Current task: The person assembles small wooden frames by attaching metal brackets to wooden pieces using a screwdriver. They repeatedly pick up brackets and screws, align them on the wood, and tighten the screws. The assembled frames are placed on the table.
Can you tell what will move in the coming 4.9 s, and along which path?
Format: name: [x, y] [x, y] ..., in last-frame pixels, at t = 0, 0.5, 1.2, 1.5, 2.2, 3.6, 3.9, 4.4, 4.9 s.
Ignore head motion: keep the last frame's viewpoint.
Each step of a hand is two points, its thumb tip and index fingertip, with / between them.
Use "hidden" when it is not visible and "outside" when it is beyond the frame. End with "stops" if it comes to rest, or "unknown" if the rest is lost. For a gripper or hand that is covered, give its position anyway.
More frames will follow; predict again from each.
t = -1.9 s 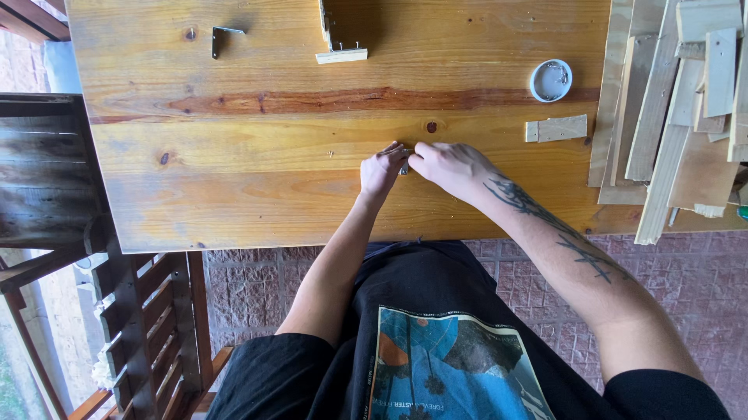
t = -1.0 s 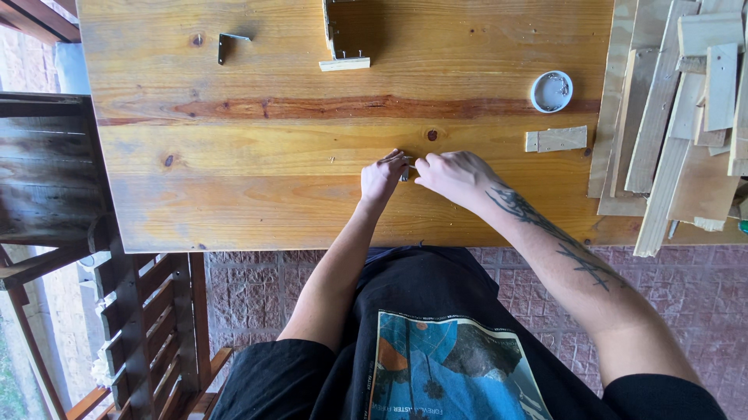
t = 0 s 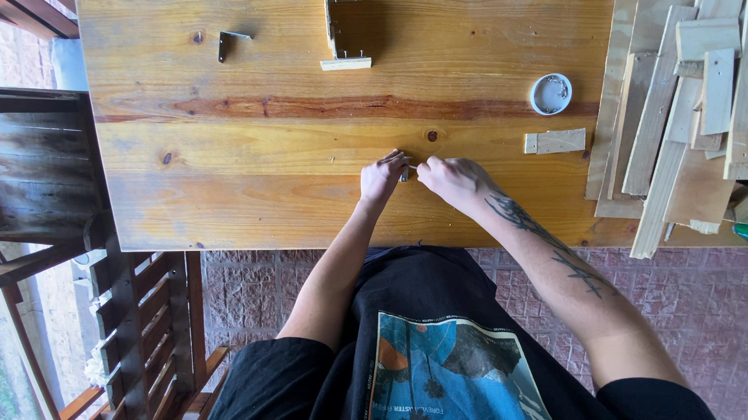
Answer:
screwdriver with black and green handle: [415, 167] [411, 167] [415, 165] [412, 164] [416, 167] [413, 168] [416, 166] [412, 167] [447, 184]
right hand: [423, 174]/[432, 177] [426, 175]/[429, 179] [427, 167]/[429, 170] [429, 169]/[433, 173] [428, 171]/[428, 165] [431, 180]/[427, 177] [430, 172]/[427, 169] [422, 171]/[424, 174] [461, 191]/[472, 198]

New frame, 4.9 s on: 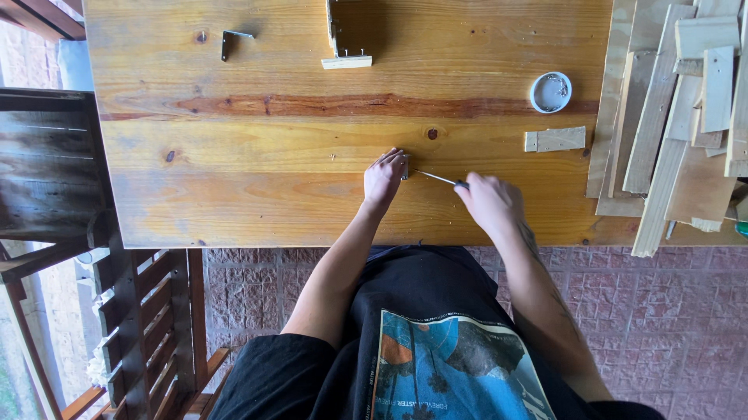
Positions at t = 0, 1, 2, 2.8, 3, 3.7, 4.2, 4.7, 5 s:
screwdriver with black and green handle: [446, 181] [482, 185] stops
small wooden block with metal bracket: [403, 167] [356, 168] [354, 168] [354, 168] [358, 166] [368, 158] [387, 156] stops
flat wooden slat: [561, 139] [561, 139] [546, 139] [419, 150] [421, 152] [421, 152] [421, 152] [414, 150] [413, 150]
left hand: [406, 162]/[407, 160] [369, 173]/[366, 153] [500, 150]/[526, 129] [402, 170]/[400, 164] [362, 173]/[354, 159] [366, 165]/[358, 164] [389, 163]/[380, 145] [392, 164]/[386, 147] [393, 164]/[387, 148]
right hand: [461, 187]/[472, 194] [516, 188]/[529, 187] [533, 158]/[544, 135] [411, 158]/[415, 140] [367, 166]/[370, 153] [387, 161]/[386, 159] [414, 161]/[415, 154] stops

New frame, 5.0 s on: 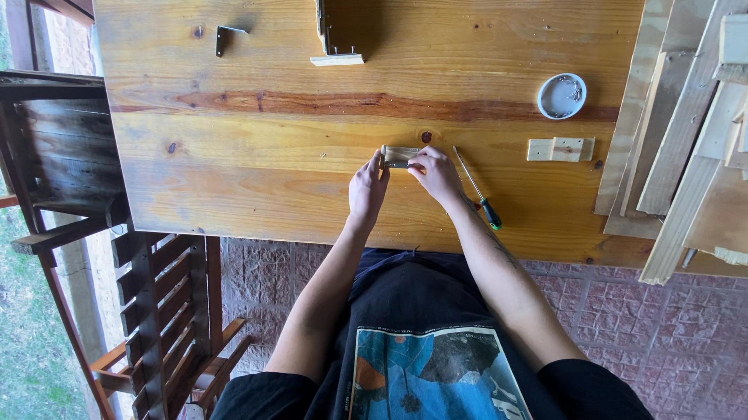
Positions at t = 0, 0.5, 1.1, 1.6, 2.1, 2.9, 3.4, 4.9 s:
left hand: [386, 167]/[380, 151] [390, 186]/[383, 192] [404, 187]/[405, 167] [403, 174]/[407, 168] [409, 180]/[413, 164] [405, 184]/[409, 165] [403, 184]/[410, 168] [413, 168]/[408, 175]
right hand: [408, 166]/[410, 163] [410, 167]/[411, 164] [413, 168]/[411, 164] [589, 100]/[583, 96] [574, 107]/[581, 93] [434, 159]/[432, 153] [416, 166]/[415, 161] [413, 163]/[412, 168]

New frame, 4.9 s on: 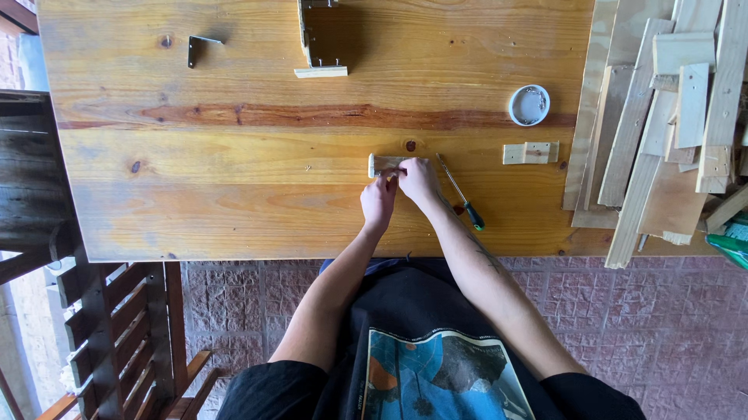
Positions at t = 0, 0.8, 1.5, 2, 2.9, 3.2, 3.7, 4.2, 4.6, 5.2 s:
screwdriver with black and green handle: [462, 195] [462, 195] [461, 205] [456, 201] [432, 205] [421, 195] [417, 195] [419, 185] [418, 192] [417, 213]
right hand: [396, 170]/[395, 175] [431, 171]/[441, 161] [455, 210]/[461, 201] [450, 202]/[453, 194] [444, 203]/[444, 196] [429, 190]/[428, 188] [437, 200]/[429, 198] stops

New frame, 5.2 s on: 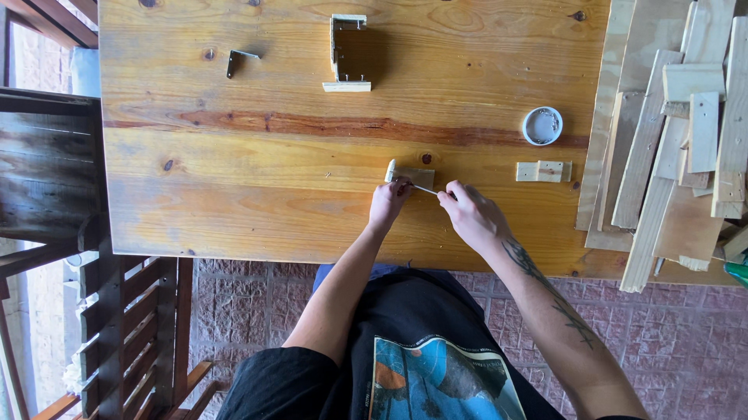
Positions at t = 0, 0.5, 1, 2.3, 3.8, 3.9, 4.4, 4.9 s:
screwdriver with black and green handle: [435, 192] [435, 192] [433, 189] [419, 186] stops
right hand: [451, 201]/[443, 199] [450, 200]/[444, 197] [447, 197]/[442, 196] [439, 192]/[439, 195] [426, 191]/[434, 179] [423, 193]/[425, 181] [424, 191]/[433, 182] [430, 193]/[433, 180]

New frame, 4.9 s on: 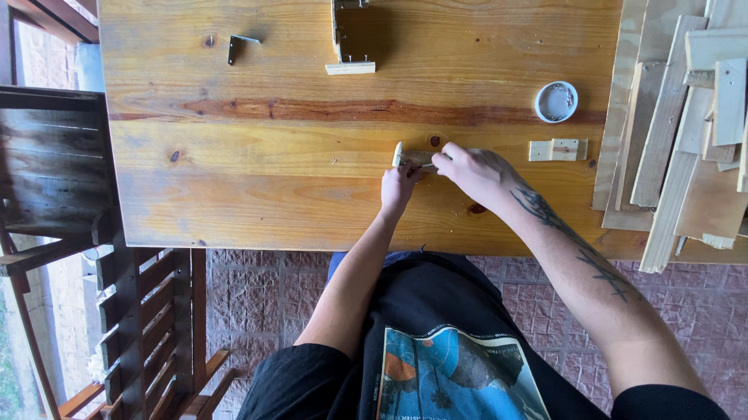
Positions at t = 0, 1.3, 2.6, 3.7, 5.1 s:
screwdriver with black and green handle: [432, 166] [431, 164] [437, 165] [502, 190] [484, 189]
flat wooden slat: [417, 157] [417, 157] [417, 157] [417, 181] [417, 174]
left hand: [421, 169]/[417, 169] [421, 168]/[417, 170] [421, 170]/[418, 170] [399, 185]/[400, 180] [402, 191]/[400, 177]
right hand: [438, 174]/[441, 161] [440, 166]/[443, 162] [445, 166]/[453, 165] [504, 206]/[515, 204] [566, 90]/[568, 92]

